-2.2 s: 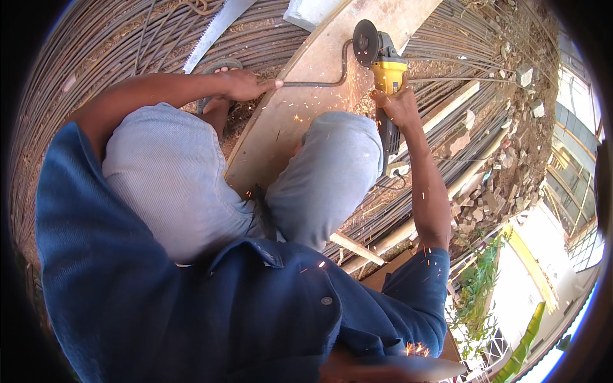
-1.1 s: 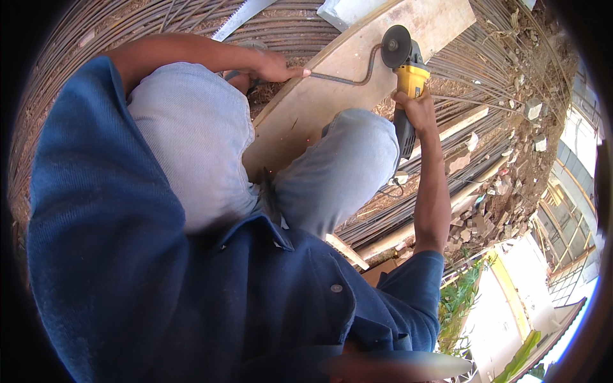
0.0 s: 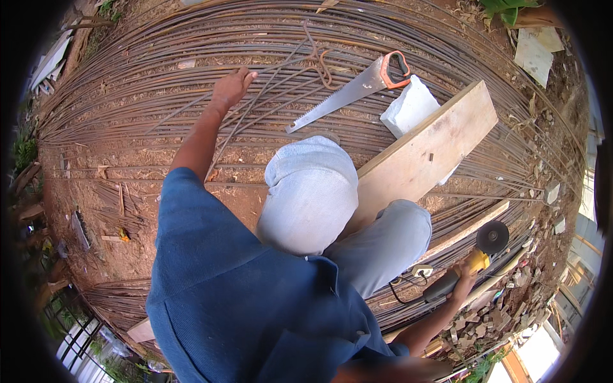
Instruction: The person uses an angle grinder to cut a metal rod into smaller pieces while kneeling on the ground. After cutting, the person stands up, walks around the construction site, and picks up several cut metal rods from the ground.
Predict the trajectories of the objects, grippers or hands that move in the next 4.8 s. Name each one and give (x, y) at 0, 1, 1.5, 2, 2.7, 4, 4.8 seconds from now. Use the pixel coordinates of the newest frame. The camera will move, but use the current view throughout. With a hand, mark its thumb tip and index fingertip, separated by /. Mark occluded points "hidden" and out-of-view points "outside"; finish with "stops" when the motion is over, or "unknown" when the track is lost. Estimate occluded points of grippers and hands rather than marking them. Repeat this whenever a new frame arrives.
yellow angle grinder: (473, 262) (476, 271) (485, 232) (454, 188) (471, 203) (439, 175) (442, 170)
hooked steel rod: hidden (202, 42) (334, 87) (309, 128) (320, 143) (350, 169) (360, 169)
left hand: (254, 74)/(245, 73) (210, 48)/(205, 62) (269, 50)/(301, 66) (285, 107)/(293, 115) (319, 142)/(295, 146) (291, 179)/(288, 173) (291, 181)/(291, 175)
right hand: (463, 264)/(468, 260) (464, 271)/(467, 267) (471, 235)/(480, 229) (443, 196)/(450, 190) (457, 208)/(465, 202) (431, 187)/(442, 182) (432, 180)/(441, 177)

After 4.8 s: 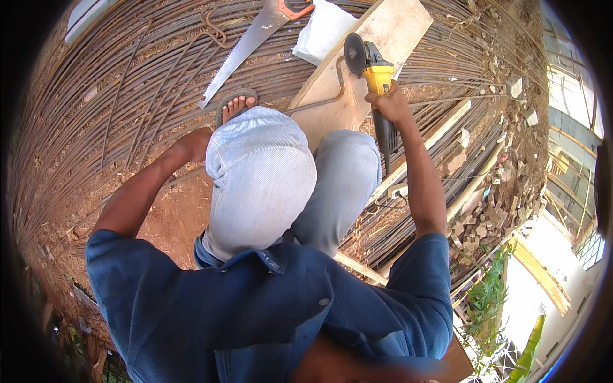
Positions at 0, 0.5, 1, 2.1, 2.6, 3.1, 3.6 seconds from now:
hooked steel rod: (287, 111) (293, 109) (300, 108) (302, 107) stops

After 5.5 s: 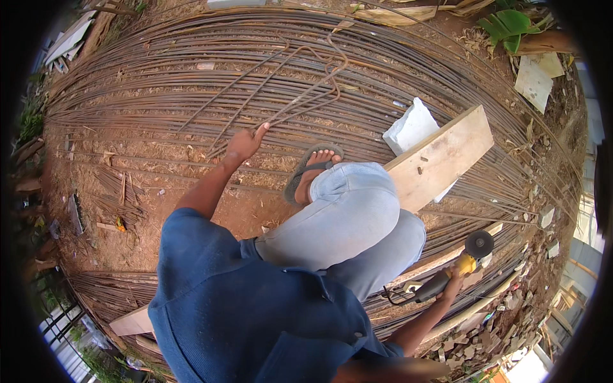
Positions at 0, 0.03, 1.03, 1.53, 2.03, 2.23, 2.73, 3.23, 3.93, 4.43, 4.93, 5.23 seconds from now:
yellow angle grinder: (464, 265) (463, 266) (469, 282) (454, 289) (446, 294) (439, 298) (437, 304) (450, 250) (436, 187) (436, 185) stops
hooked steel rod: (285, 109) (279, 103) (236, 77) stops
hooked steel rod: (280, 116) (280, 116) (280, 116) (291, 110) (339, 144) (352, 153) (412, 157) (358, 144) (357, 147) stops
left hand: (269, 126)/(254, 144) (263, 120)/(248, 138) (276, 119)/(274, 116) (282, 126)/(283, 119) (315, 148)/(309, 142) (321, 154)/(313, 148) (405, 160)/(394, 150) (347, 140)/(330, 133) (351, 150)/(327, 150) (352, 151)/(327, 153) (354, 152)/(330, 155) (355, 151)/(333, 154)
right hand: (455, 264)/(456, 263) (455, 266)/(456, 265) (459, 281)/(460, 280) (446, 288)/(448, 287) (439, 292)/(440, 291) (431, 295)/(435, 293) (428, 300)/(430, 300) (438, 251)/(445, 248) (426, 195)/(435, 194) (427, 193)/(434, 192) stops

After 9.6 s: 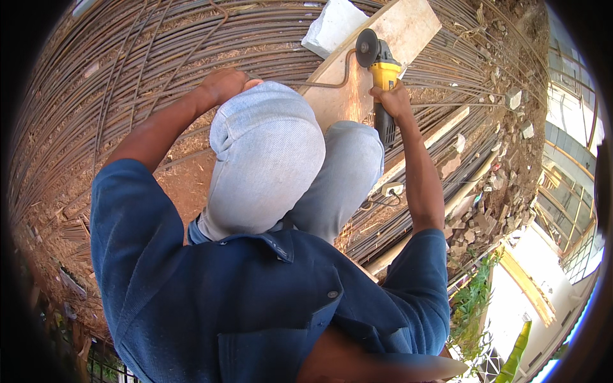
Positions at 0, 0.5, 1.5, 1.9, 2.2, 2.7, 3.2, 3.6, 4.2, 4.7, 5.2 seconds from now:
yellow angle grinder: (384, 79) (384, 79) (427, 133) (437, 138) (441, 151) (428, 149) (407, 123) (383, 101) (381, 87) stops
hooked steel rod: (263, 81) (262, 81) (168, 73) (120, 73) stops
hooked steel rod: (176, 73) (176, 73) (176, 73) (176, 73) (174, 78) (197, 75) (271, 97) hidden hidden hidden hidden
left hand: (264, 84)/(239, 94) (263, 83)/(241, 94) (180, 73)/(172, 85) (156, 70)/(142, 77) (183, 78)/(170, 75) (196, 75)/(193, 95) (222, 100)/(219, 97) unknown
right hand: (374, 91)/(381, 86) (374, 90)/(383, 84) (415, 137)/(416, 134) (426, 144)/(428, 138) (430, 155)/(432, 151) (416, 154)/(420, 149) (394, 133)/(401, 123) (372, 114)/(383, 105) (372, 100)/(383, 94) stops

